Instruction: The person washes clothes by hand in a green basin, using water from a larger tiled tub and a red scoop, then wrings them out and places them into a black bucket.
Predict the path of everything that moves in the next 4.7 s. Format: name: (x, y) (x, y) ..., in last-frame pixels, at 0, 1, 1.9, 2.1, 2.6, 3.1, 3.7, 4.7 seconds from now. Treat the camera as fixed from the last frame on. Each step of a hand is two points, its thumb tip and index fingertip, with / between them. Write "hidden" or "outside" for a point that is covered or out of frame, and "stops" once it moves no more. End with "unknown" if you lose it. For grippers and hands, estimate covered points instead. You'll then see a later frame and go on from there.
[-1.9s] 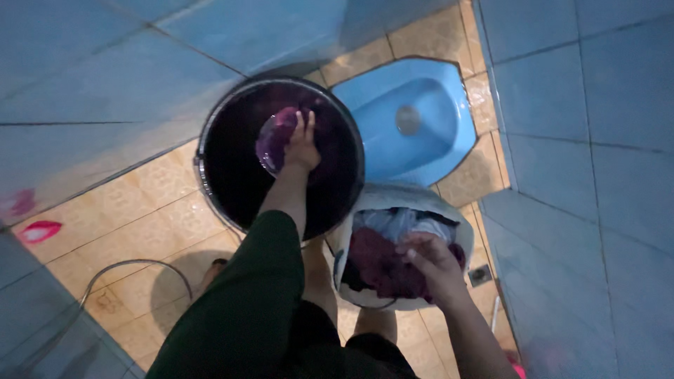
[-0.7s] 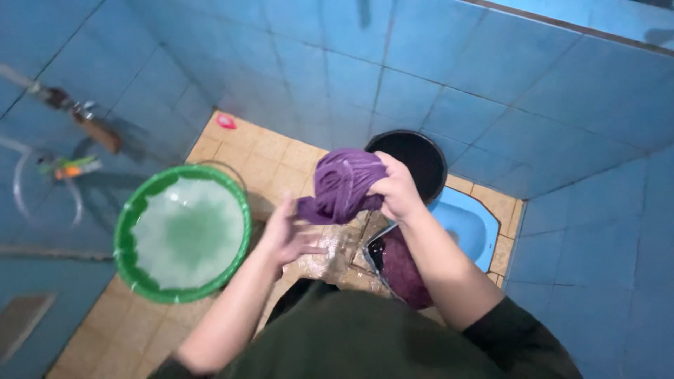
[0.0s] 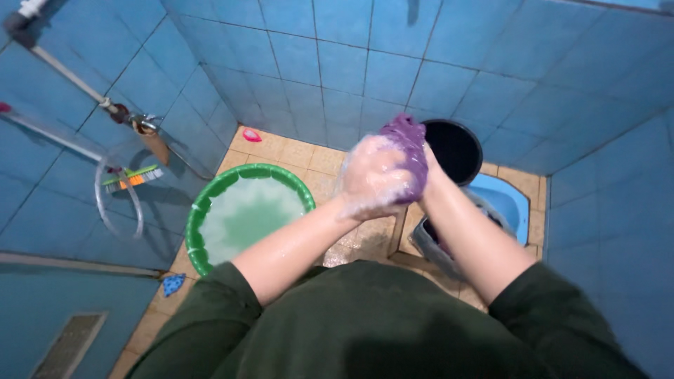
purple garment: (403, 156) (523, 240) (501, 283) stops
black bucket with blue handle grip: (448, 153) (448, 153) (448, 153) (474, 194) (436, 195) (368, 171) (321, 143) (327, 130)
red water scoop: hidden hidden hidden hidden hidden outside outside (469, 25)
left hand: (414, 191)/(411, 181) (412, 216)/(412, 204) (386, 252)/(389, 251) (373, 274)/(373, 269) (351, 286)/(352, 279) (322, 202)/(309, 201) (282, 154)/(276, 145) (316, 151)/(305, 150)
right hand: (400, 129)/(387, 137) (544, 201)/(531, 204) (491, 221)/(496, 223) (503, 213)/(505, 219) (455, 192)/(461, 191) (428, 151)/(414, 145) outside/(448, 3) (469, 34)/(476, 45)

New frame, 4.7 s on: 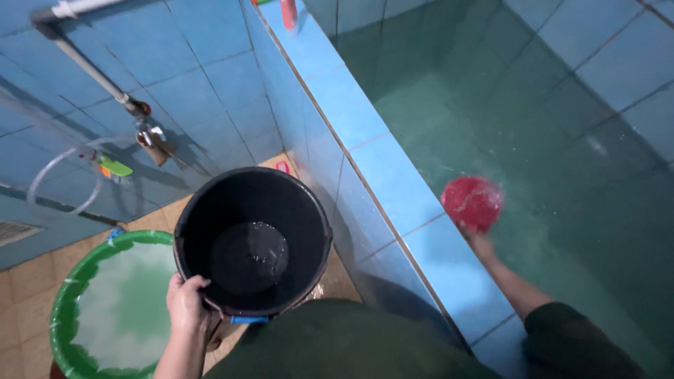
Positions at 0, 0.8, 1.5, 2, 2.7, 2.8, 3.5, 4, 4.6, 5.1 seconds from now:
black bucket with blue handle grip: (253, 242) (272, 235) (179, 180) (223, 208) (231, 231) (234, 230) (176, 262) (140, 265) (172, 194) (183, 142)
red water scoop: (471, 204) (290, 121) (333, 138) (291, 157) (303, 121) (300, 140) (212, 168) stops
left hand: (203, 280)/(195, 271) (224, 223)/(222, 214) (178, 246)/(173, 248) (166, 217)/(161, 208) (198, 243)/(193, 235) (199, 243)/(192, 237) (144, 279)/(149, 271) (91, 279)/(106, 291) (219, 250)/(220, 239) (240, 217)/(248, 210)
right hand: (461, 217)/(465, 230) (295, 168)/(301, 177) (347, 177)/(355, 184) (338, 201)/(340, 181) (362, 159)/(363, 146) (374, 131)/(366, 132) (272, 250)/(274, 227) (245, 241)/(246, 223) (223, 232)/(184, 199) (247, 236)/(212, 237)

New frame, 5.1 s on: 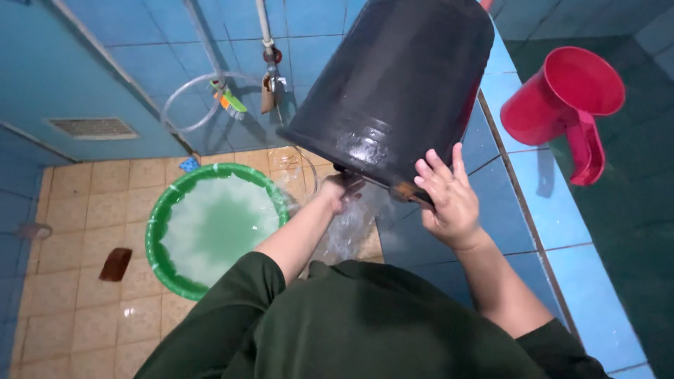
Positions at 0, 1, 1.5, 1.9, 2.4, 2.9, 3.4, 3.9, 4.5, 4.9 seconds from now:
black bucket with blue handle grip: (395, 89) (129, 274) outside outside outside outside (71, 293) (205, 289) (268, 306) (263, 316)
left hand: (349, 177)/(358, 174) (170, 369)/(141, 355) outside outside outside outside (1, 365)/(4, 342) (118, 325)/(124, 312) (190, 337)/(192, 343) (187, 355)/(198, 344)
right hand: (431, 191)/(420, 179) (221, 247)/(196, 210) (90, 347)/(62, 330) (68, 299)/(68, 291) (45, 279)/(45, 271) (58, 272)/(50, 252) (146, 308)/(164, 281) outside outside outside

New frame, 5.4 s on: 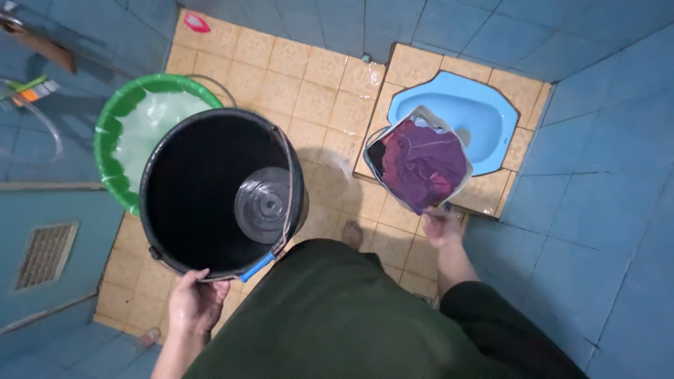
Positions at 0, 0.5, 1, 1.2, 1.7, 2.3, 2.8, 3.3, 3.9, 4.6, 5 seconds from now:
purple garment: (432, 164) (432, 164) (432, 164) (432, 164) (432, 164) (432, 164) (432, 164) (437, 151) (422, 156) (407, 138) (359, 123)
black bucket with blue handle grip: (223, 195) (211, 196) (211, 217) (203, 218) (198, 227) (189, 239) (188, 234) (180, 182) (176, 170) (105, 212) (75, 240)
white square pail of laundry: (419, 161) (419, 161) (401, 164) (396, 160) (400, 139) (378, 117) (379, 174) (414, 171) (406, 169) (385, 167) (311, 152)
left hand: (204, 268)/(211, 268) (192, 277)/(189, 266) (186, 290)/(179, 277) (184, 289)/(179, 284) (197, 304)/(185, 287) (206, 318)/(192, 308) (187, 309)/(188, 298) (178, 268)/(168, 248) (188, 257)/(196, 249) (146, 294)/(132, 283) (116, 314)/(103, 309)
right hand: (426, 215)/(437, 209) (397, 207)/(407, 196) (361, 181)/(372, 165) (370, 175)/(379, 173) (350, 146)/(363, 142) (334, 105)/(336, 109) (400, 181)/(403, 182) (424, 187)/(441, 190) (419, 173)/(426, 174) (403, 138)/(412, 151) (330, 122)/(342, 128)

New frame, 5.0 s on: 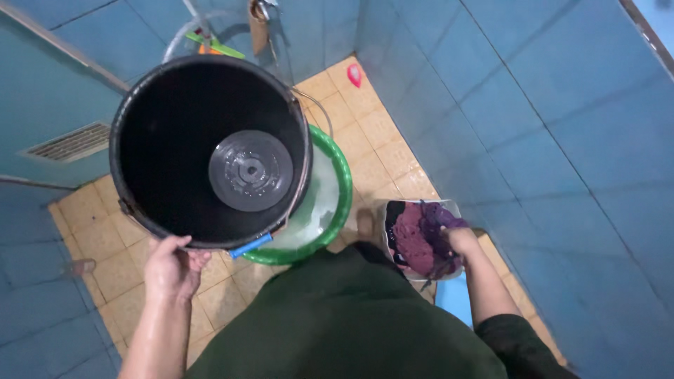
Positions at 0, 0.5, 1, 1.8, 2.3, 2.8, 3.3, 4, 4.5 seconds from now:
purple garment: (439, 232) (384, 160) (361, 140) (361, 110) (361, 95) stops
black bucket with blue handle grip: (212, 153) (158, 176) (154, 194) (224, 126) (391, 196) (490, 328) outside (533, 339) (538, 306)
white square pail of laundry: (423, 239) (384, 183) (365, 156) (358, 122) (353, 100) stops
left hand: (184, 238)/(175, 222) (156, 264)/(145, 248) (154, 270)/(149, 262) (205, 201)/(194, 171) (312, 217)/(302, 171) (405, 278)/(402, 256) (411, 326)/(412, 310) (409, 299)/(407, 286) (374, 262)/(376, 252)
right hand: (438, 222)/(442, 234) (372, 165)/(375, 170) (330, 152)/(332, 153) (337, 152)/(343, 128) (432, 247)/(436, 234) (470, 362)/(468, 358) outside (482, 347)/(474, 351) (485, 315)/(479, 311)

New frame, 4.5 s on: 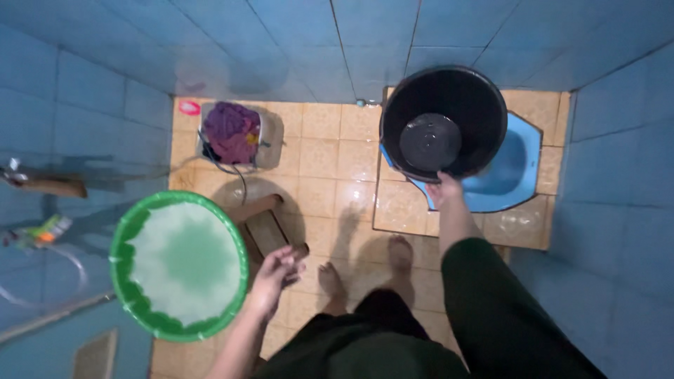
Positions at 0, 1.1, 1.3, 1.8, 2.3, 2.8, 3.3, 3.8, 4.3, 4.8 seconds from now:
black bucket with blue handle grip: (442, 124) (501, 163) (492, 161) (461, 247) hidden hidden hidden hidden hidden hidden
green and white basin: (180, 265) (180, 265) (180, 265) (180, 265) (180, 265) (180, 265) (176, 346) (177, 339) (181, 339) outside
left hand: (289, 264)/(290, 252) (314, 235)/(319, 228) (330, 235)/(334, 226) (245, 285)/(250, 279) outside outside outside (215, 376)/outside (233, 364)/(238, 362) outside
right hand: (438, 170)/(432, 173) (497, 198)/(480, 208) (494, 193)/(499, 196) (340, 240)/(340, 240) (212, 314)/(218, 313) (183, 304)/(186, 297) (192, 282)/(190, 270) (153, 304)/(147, 296) (127, 345)/(114, 341) outside

